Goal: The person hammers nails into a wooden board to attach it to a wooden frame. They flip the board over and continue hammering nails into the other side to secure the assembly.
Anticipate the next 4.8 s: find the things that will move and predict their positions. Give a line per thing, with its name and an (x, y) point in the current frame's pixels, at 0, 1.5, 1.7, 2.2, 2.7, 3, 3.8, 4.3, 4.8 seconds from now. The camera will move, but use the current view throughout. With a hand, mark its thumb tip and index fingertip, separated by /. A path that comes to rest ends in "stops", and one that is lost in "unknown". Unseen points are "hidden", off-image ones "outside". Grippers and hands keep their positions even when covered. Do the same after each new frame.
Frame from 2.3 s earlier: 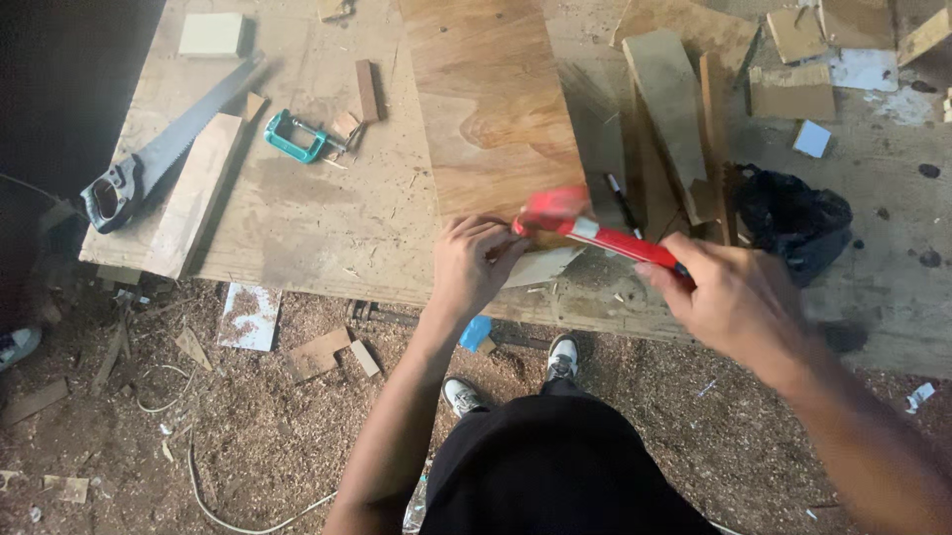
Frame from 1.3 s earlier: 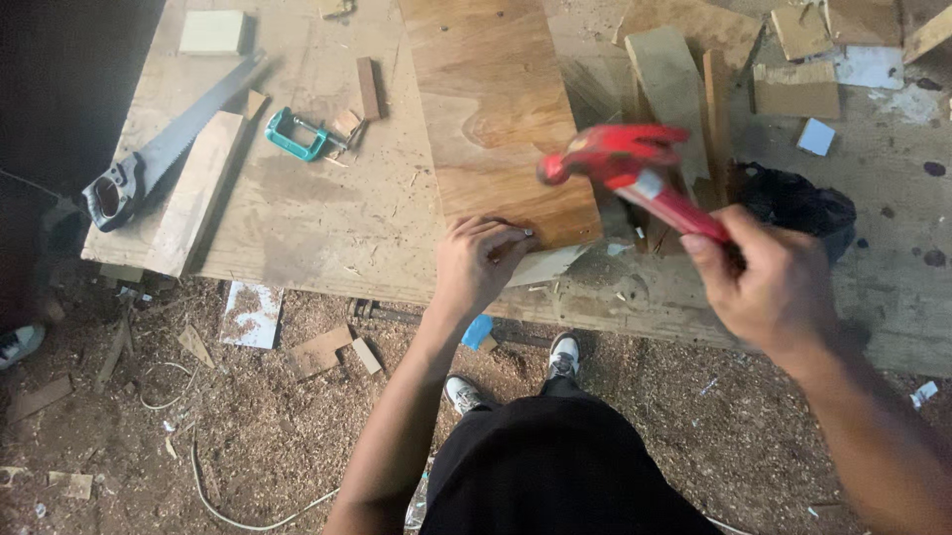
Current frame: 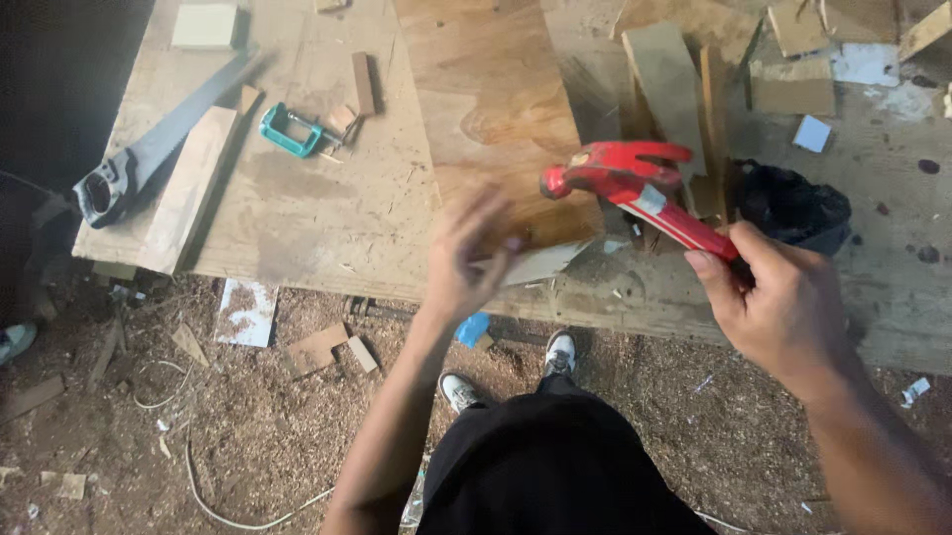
red claw hammer: (643, 196) (636, 199) (615, 230) (596, 231) (600, 230) (653, 186) (610, 219) (610, 148) (516, 168)
plywood board and frame assembly: (495, 116) (494, 119) (496, 120) (492, 117) (496, 119) (495, 117) (489, 112) (494, 111) (478, 105)
left hand: (498, 245)/(500, 192) (471, 245)/(479, 232) (474, 245)/(482, 231) (474, 244)/(484, 229) (475, 245)/(484, 228) (475, 244)/(482, 224) (477, 245)/(485, 227) (468, 243)/(473, 234) (423, 237)/(428, 240)
right hand: (685, 250)/(712, 245) (690, 255)/(713, 238) (653, 273)/(678, 261) (653, 271)/(677, 262) (658, 274)/(685, 264) (700, 247)/(728, 236) (676, 259)/(691, 243) (670, 196)/(675, 202) (569, 190)/(577, 183)

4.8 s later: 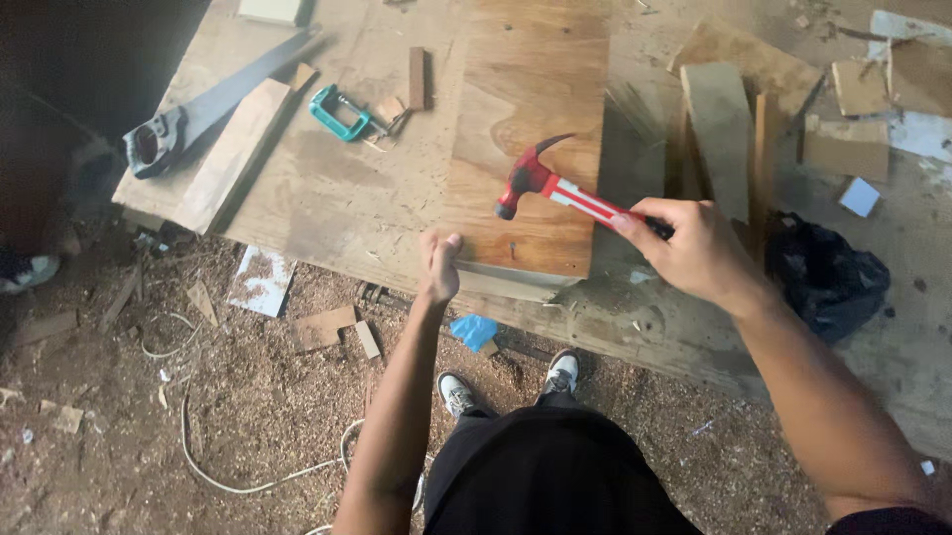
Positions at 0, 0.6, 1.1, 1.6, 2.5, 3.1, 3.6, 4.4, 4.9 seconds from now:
red claw hammer: (564, 190) (552, 216) (672, 161) (602, 213) (608, 223) (621, 219) (577, 258) (629, 235) (581, 245)
right hand: (614, 222)/(622, 215) (616, 237)/(621, 229) (715, 223)/(746, 205) (664, 263)/(688, 232) (659, 288)/(677, 262) (646, 277)/(662, 255) (635, 305)/(644, 288) (647, 288)/(665, 269) (626, 290)/(642, 263)

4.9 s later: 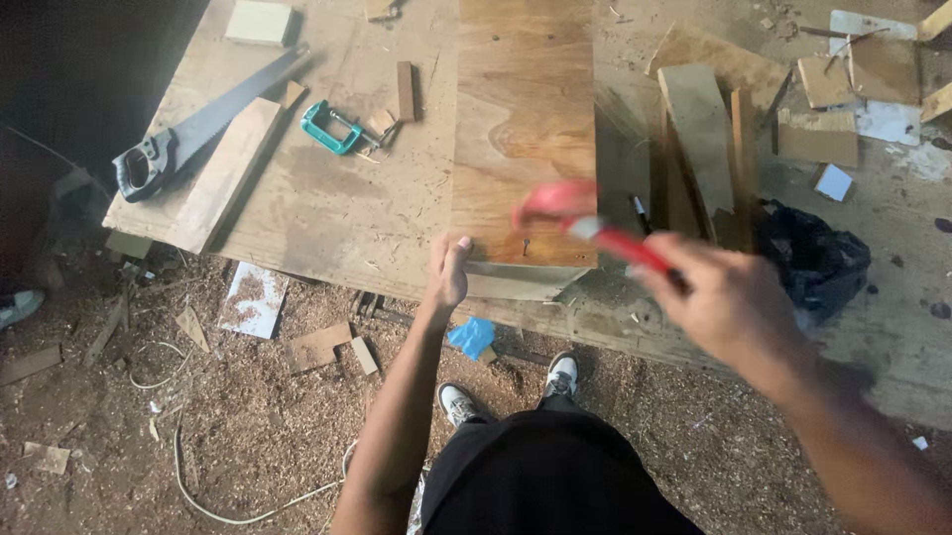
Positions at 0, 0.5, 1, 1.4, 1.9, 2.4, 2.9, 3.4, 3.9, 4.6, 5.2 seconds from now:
red claw hammer: (589, 227) (581, 263) (589, 242) (605, 242) (595, 248) (566, 259) (579, 268) (588, 245) (589, 240) (636, 230) (592, 247)
left hand: (463, 242)/(473, 239) (464, 244)/(474, 247) (463, 243)/(476, 237) (466, 252)/(475, 245) (463, 249)/(474, 244) (465, 255)/(475, 241) (455, 253)/(466, 257) (459, 252)/(470, 247) (458, 253)/(469, 248) (459, 254)/(472, 244) (459, 253)/(469, 240)
right hand: (637, 266)/(649, 239) (642, 301)/(650, 270) (642, 282)/(651, 251) (637, 287)/(648, 272) (631, 291)/(650, 279) (613, 303)/(636, 294) (630, 306)/(648, 297) (638, 282)/(650, 268) (640, 280)/(656, 265) (648, 276)/(669, 262) (634, 283)/(653, 264)

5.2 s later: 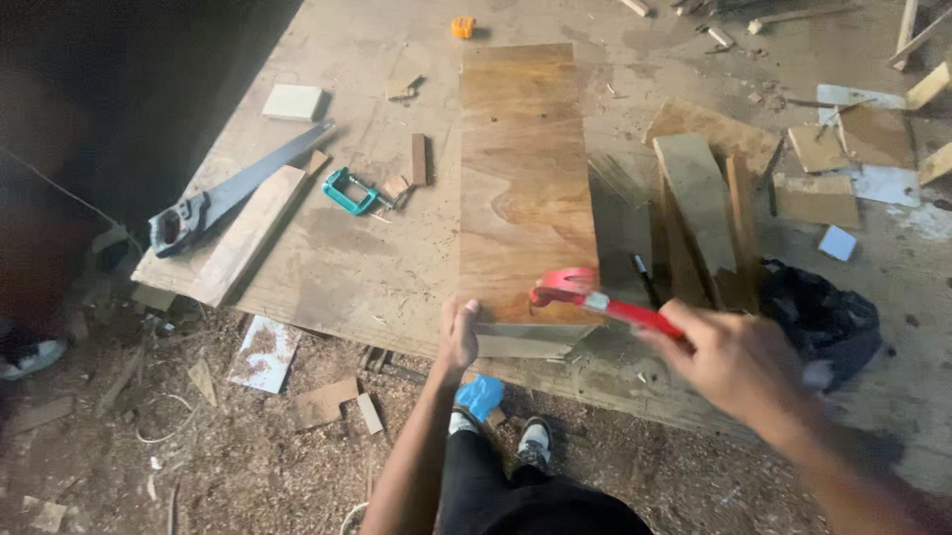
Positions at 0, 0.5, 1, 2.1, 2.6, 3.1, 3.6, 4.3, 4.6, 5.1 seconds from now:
red claw hammer: (597, 302) (572, 308) (605, 287) (682, 248) (609, 245) (606, 258) (594, 273) (521, 356) (540, 354) (532, 354)
small metal nail: (530, 309) (530, 309) (530, 309) (530, 309) (532, 305) (535, 300) (483, 302) stops
left hand: (471, 306)/(481, 294) (467, 307)/(475, 310) (468, 307)/(476, 307) (468, 307)/(478, 309) (533, 317)/(523, 296) (537, 304)/(540, 294) (505, 301)/(507, 275) (489, 235)/(496, 228) (495, 236)/(495, 234) (502, 240)/(501, 243)
right hand: (639, 336)/(656, 319) (617, 348)/(632, 332) (656, 327)/(667, 316) (708, 293)/(721, 279) (640, 288)/(647, 287) (641, 298)/(648, 292) (629, 330)/(626, 324) (551, 422)/(578, 404) stops

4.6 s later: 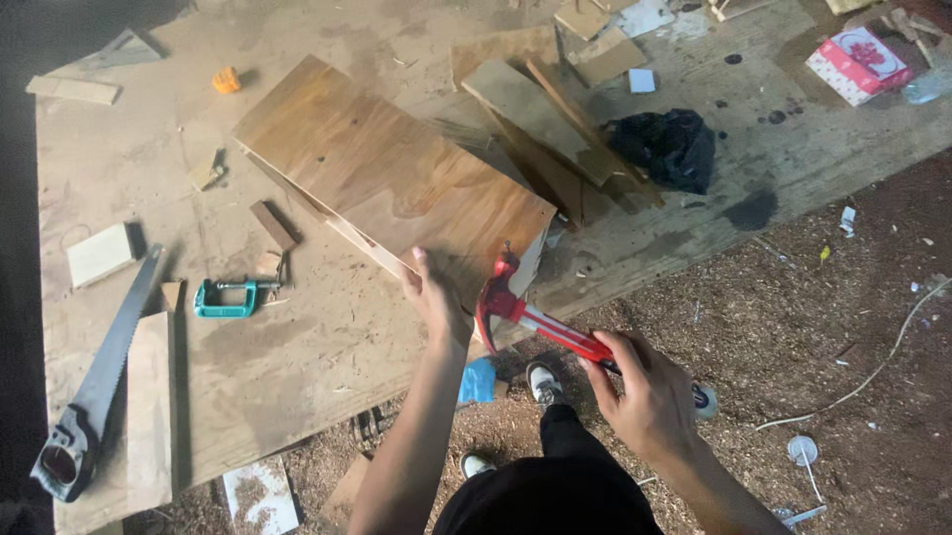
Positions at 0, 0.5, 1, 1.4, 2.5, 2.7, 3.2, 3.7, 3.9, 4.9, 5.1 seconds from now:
red claw hammer: (533, 320) (525, 324) (521, 321) (582, 264) (528, 242) (524, 233) (492, 256) (472, 212) (467, 204) (447, 230) (460, 231)
left hand: (421, 251)/(419, 249) (429, 251)/(429, 254) (430, 250)/(430, 254) (426, 247)/(418, 238) (377, 284)/(371, 290) (379, 285)/(365, 284) (377, 281)/(367, 275) stops
right hand: (586, 362)/(599, 333) (582, 368)/(592, 335) (578, 366)/(586, 331) (630, 315)/(628, 313) (591, 247)/(587, 240) (587, 241)/(584, 234) (563, 257)/(556, 242) (537, 205)/(530, 199) (531, 198)/(524, 190) (498, 212)/(516, 222) (499, 204)/(515, 219)

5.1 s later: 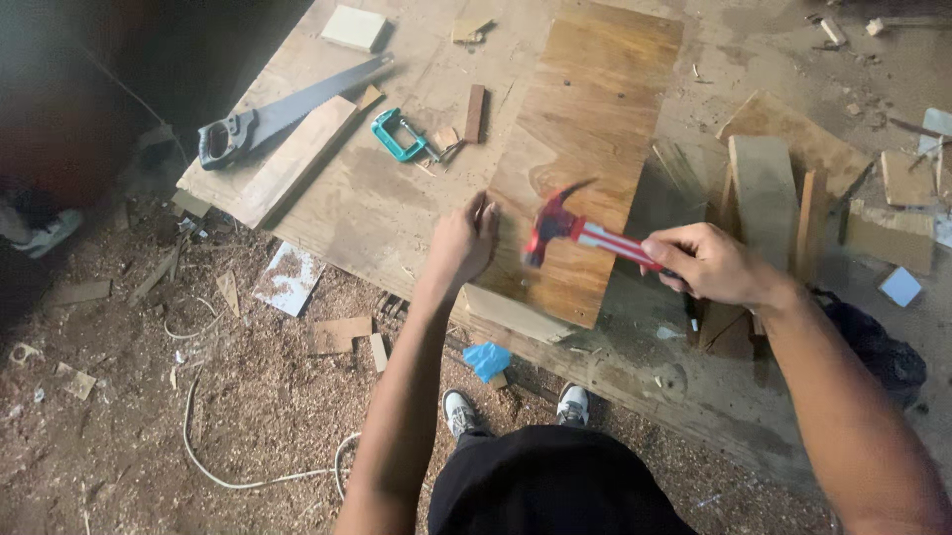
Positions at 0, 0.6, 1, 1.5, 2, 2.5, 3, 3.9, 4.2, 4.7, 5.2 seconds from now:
red claw hammer: (591, 235) (607, 201) (620, 244) (588, 286) (581, 267) (605, 239) (618, 247) (625, 218) (622, 232) (627, 223) (614, 224)
left hand: (491, 202)/(489, 196) (482, 217)/(480, 196) (528, 284)/(519, 282) (530, 286)/(520, 284) (530, 289)/(524, 282) (446, 257)/(441, 230) (466, 250)/(465, 226) (471, 252)/(479, 270) stops
right hand: (645, 247)/(644, 272) (657, 243)/(651, 258) (668, 292)/(675, 272) (637, 326)/(642, 300) (639, 314)/(645, 298) (656, 287)/(673, 269) (669, 291)/(684, 272) (666, 269)/(660, 261) (675, 282)/(674, 280) (659, 266)/(664, 248) (656, 270)/(661, 248)

